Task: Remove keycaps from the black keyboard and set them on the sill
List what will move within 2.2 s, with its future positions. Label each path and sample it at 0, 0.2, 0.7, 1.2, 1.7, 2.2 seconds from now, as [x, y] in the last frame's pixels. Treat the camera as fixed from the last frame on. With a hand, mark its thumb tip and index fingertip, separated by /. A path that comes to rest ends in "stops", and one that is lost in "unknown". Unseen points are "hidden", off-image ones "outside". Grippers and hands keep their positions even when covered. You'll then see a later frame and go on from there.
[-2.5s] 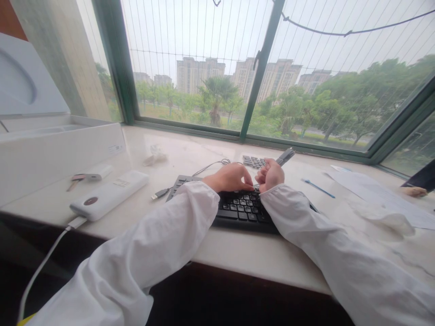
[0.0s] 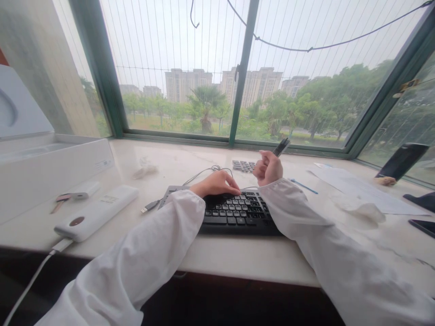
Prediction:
dark gray keycap prying tool: [279, 150] [282, 146] [251, 166] [247, 166] [254, 161] [253, 159]
small black keycap: [241, 193] [242, 193] [242, 182] [237, 173] [240, 168] [238, 168]
left hand: [241, 194]/[239, 192] [243, 194]/[241, 191] [243, 183]/[241, 184] [238, 172]/[239, 168] stops
right hand: [259, 153]/[269, 164] [264, 150]/[277, 159] [248, 169]/[249, 176] [238, 171]/[236, 180] [240, 167]/[243, 173] [239, 165]/[239, 172]

